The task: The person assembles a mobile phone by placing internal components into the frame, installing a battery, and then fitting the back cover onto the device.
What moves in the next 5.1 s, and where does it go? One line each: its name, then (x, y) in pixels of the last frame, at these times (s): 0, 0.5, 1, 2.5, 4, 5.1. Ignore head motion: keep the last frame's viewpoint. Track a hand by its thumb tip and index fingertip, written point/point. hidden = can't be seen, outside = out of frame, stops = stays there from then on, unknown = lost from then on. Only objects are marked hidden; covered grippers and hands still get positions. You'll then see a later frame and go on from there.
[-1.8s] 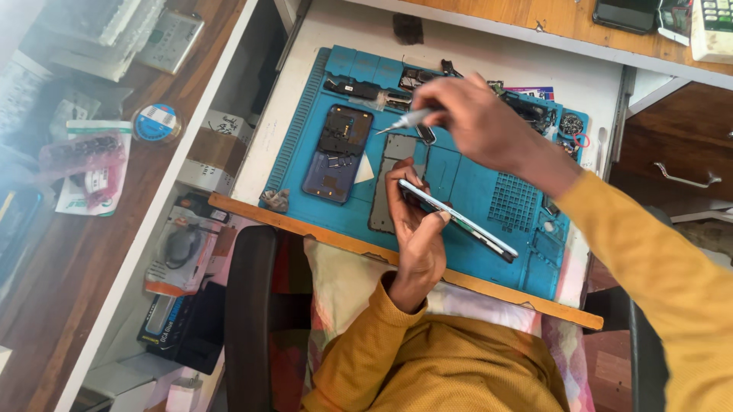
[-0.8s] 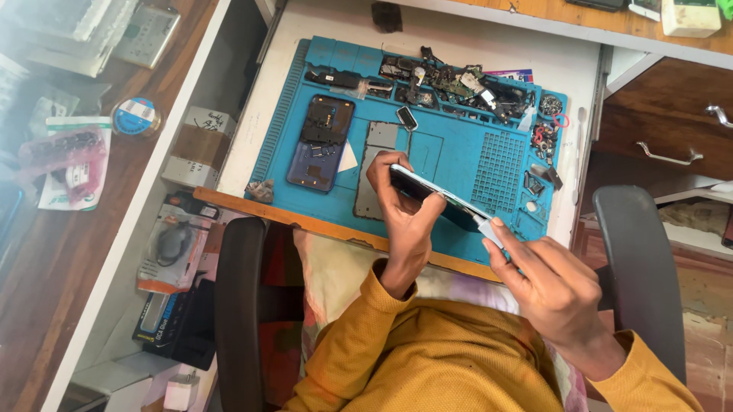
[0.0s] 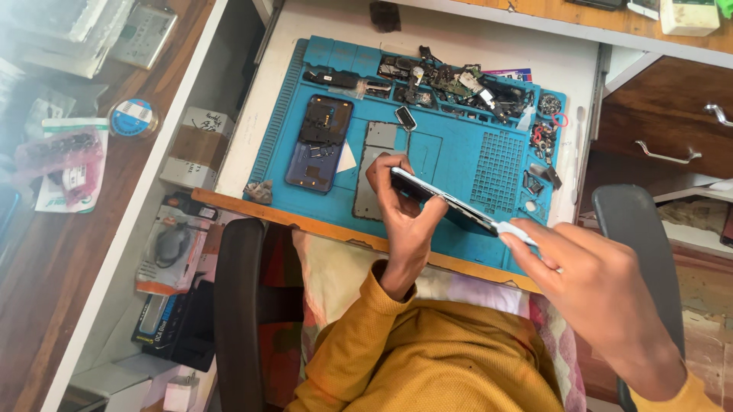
light blue phone frame with screen: (444, 201) (443, 198) (442, 198) (457, 203) (492, 203) (491, 176)
silver precision screwdriver: (518, 235) (510, 244) (508, 245) (544, 164) hidden (421, 200)
left hand: (441, 197)/(409, 167) (441, 196)/(414, 169) (440, 196)/(415, 169) (458, 206)/(425, 166) (464, 202)/(463, 186) (549, 218)/(453, 114)
right hand: (517, 249)/(510, 222) (495, 244)/(501, 216) (489, 248)/(497, 217) (537, 158)/(536, 158) (517, 216)/(522, 183) (526, 203)/(521, 191)

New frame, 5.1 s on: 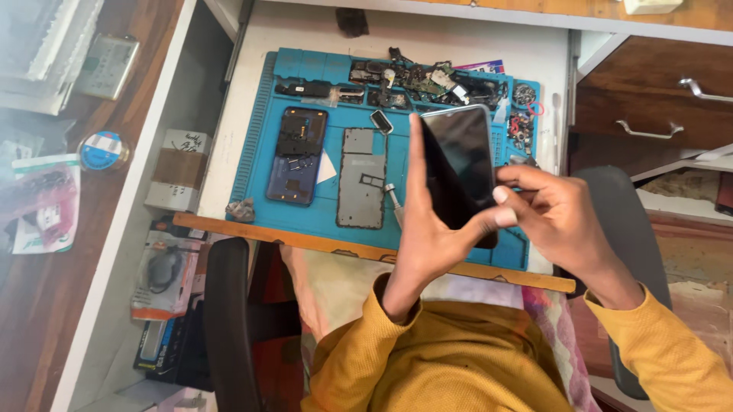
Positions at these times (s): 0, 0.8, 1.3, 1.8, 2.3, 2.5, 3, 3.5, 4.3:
light blue phone frame with screen: (460, 172) (476, 174) (459, 174) (403, 187) (301, 192) (311, 198) (355, 215) (368, 219) (377, 223)
silver precision screwdriver: (395, 205) (395, 205) (395, 205) (395, 205) (395, 205) (393, 207) (424, 204) (421, 212) (422, 214)
left hand: (516, 210)/(412, 114) (496, 221)/(431, 119) (483, 223)/(417, 129) (432, 226)/(360, 125) (346, 225)/(241, 150) (355, 230)/(243, 148) (390, 252)/(314, 158) (404, 252)/(327, 163) (410, 259)/(342, 167)
right hand: (500, 195)/(496, 183) (501, 194)/(493, 185) (488, 201)/(479, 189) (550, 155)/(556, 146) (410, 207)/(431, 197) (393, 214)/(411, 207) (428, 214)/(424, 191) (419, 225)/(415, 202) (417, 227)/(409, 205)

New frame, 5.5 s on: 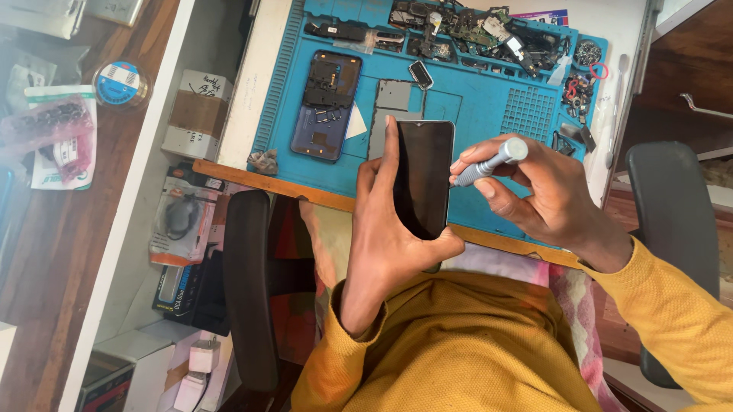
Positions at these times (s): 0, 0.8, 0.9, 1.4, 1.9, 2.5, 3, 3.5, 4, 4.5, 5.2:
light blue phone frame with screen: (421, 187) (423, 187) (426, 186) (434, 191) (431, 188) (428, 170) (420, 169) (392, 196) (392, 212) (421, 205) (448, 203)
silver precision screwdriver: (488, 164) (482, 146) (485, 143) (480, 147) (540, 100) (506, 141) stops
left hand: (448, 235)/(380, 117) (451, 234)/(386, 118) (453, 234)/(387, 118) (459, 240)/(399, 122) (457, 230)/(394, 121) (466, 204)/(369, 103) (446, 198)/(405, 138) (421, 200)/(375, 194) (435, 203)/(397, 201) (458, 205)/(438, 197) (476, 206)/(466, 203)
right hand: (480, 186)/(472, 157) (479, 169)/(464, 136) (482, 168)/(463, 135) (476, 168)/(460, 142) (527, 119)/(523, 87) (466, 191)/(453, 191) (457, 204)/(463, 180) (481, 202)/(445, 166) (463, 217)/(448, 168) (475, 208)/(456, 178) (497, 199)/(470, 166)

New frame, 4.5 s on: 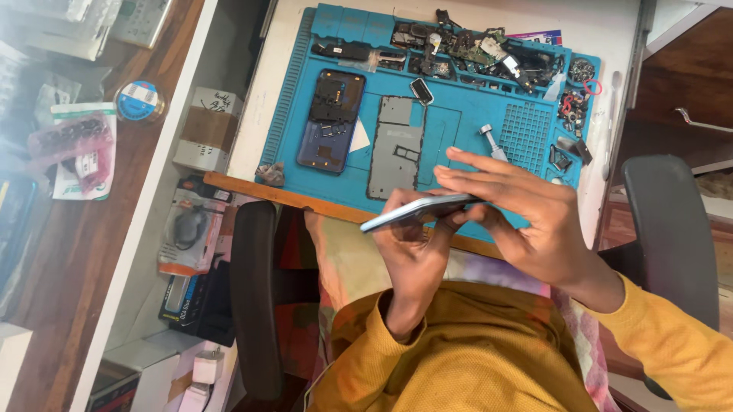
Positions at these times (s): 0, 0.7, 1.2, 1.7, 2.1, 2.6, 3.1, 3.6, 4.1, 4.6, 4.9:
light blue phone frame with screen: (421, 211) (447, 209) (449, 208) (437, 223) (442, 244) (471, 199) (481, 178) (485, 190) (488, 188) (490, 187) (489, 180)
left hand: (457, 211)/(438, 204) (475, 212)/(465, 210) (479, 210)/(438, 205) (480, 215)/(444, 212) (451, 220)/(431, 237) (418, 176)/(434, 150) (428, 185)/(437, 166) (425, 189)/(442, 172) (439, 190)/(455, 173) (445, 196)/(457, 176) (437, 187)/(447, 173)
right hand: (474, 214)/(455, 184) (494, 205)/(467, 173) (479, 219)/(480, 163) (484, 218)/(483, 188) (516, 192)/(483, 151) (507, 193)/(502, 195) (511, 182)/(506, 182) (515, 211)/(484, 181) (513, 193)/(497, 189) (489, 195)/(490, 185) (504, 183)/(485, 164)

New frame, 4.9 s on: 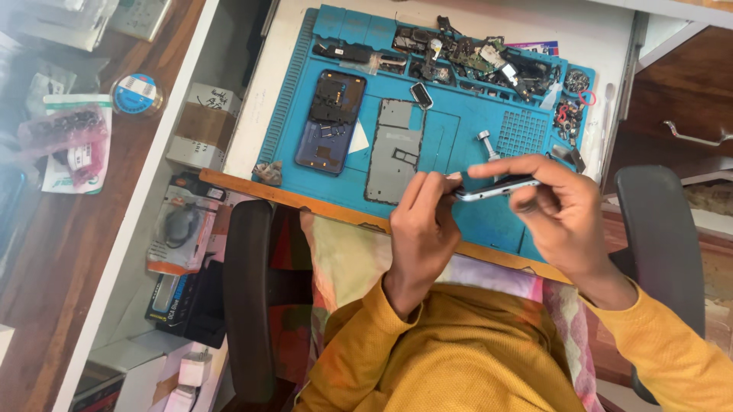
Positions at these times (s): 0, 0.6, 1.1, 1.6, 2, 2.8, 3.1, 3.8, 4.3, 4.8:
light blue phone frame with screen: (493, 188) (484, 195) (451, 207) (447, 214) (440, 207) (450, 218) (474, 214) (462, 168) (463, 166) (470, 160)
left hand: (441, 193)/(452, 180) (485, 202)/(461, 208) (447, 209)/(443, 199) (455, 209)/(442, 209) (421, 212)/(419, 198) (376, 179)/(393, 185) (430, 186)/(437, 169) (421, 195)/(406, 161) (423, 193)/(404, 163) (431, 194)/(413, 183)
right hand: (508, 192)/(489, 172) (513, 182)/(491, 186) (473, 205)/(452, 188) (465, 212)/(455, 195) (447, 234)/(450, 194) (460, 235)/(468, 199) (499, 201)/(497, 196) (525, 185)/(510, 173) (538, 171)/(512, 174) (554, 149)/(525, 155)

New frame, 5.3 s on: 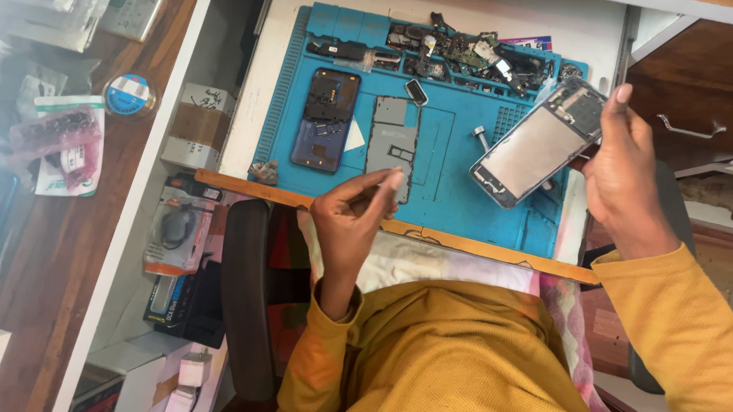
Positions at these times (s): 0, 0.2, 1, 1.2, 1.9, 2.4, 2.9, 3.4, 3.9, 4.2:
light blue phone frame with screen: (541, 143) (521, 157) (557, 212) (557, 206) (492, 165) (476, 169) stops
silver precision screwdriver: (483, 141) (483, 141) (483, 141) (493, 154) (551, 128) (546, 138) (509, 147) (482, 151) (484, 156) (483, 160)
small black SIM tray: (401, 153) (401, 153) (401, 153) (401, 153) (401, 153) (402, 155) (366, 153) (330, 170) hidden hidden
left hand: (391, 180)/(390, 168) (385, 174)/(387, 169) (490, 215)/(524, 193) (500, 211)/(520, 188) (475, 145)/(464, 119) (404, 171)/(406, 141) (379, 152)/(386, 142) (344, 166)/(346, 157) (351, 168)/(343, 160) (355, 181)/(350, 172)
right hand: (628, 94)/(578, 105) (590, 103)/(562, 134) (493, 162)/(516, 138) (499, 164)/(510, 151) (505, 155)/(532, 140) (491, 166)/(531, 142) (482, 158)/(517, 145) (506, 139)/(505, 149) (502, 146)/(512, 152) (503, 149)/(517, 151)

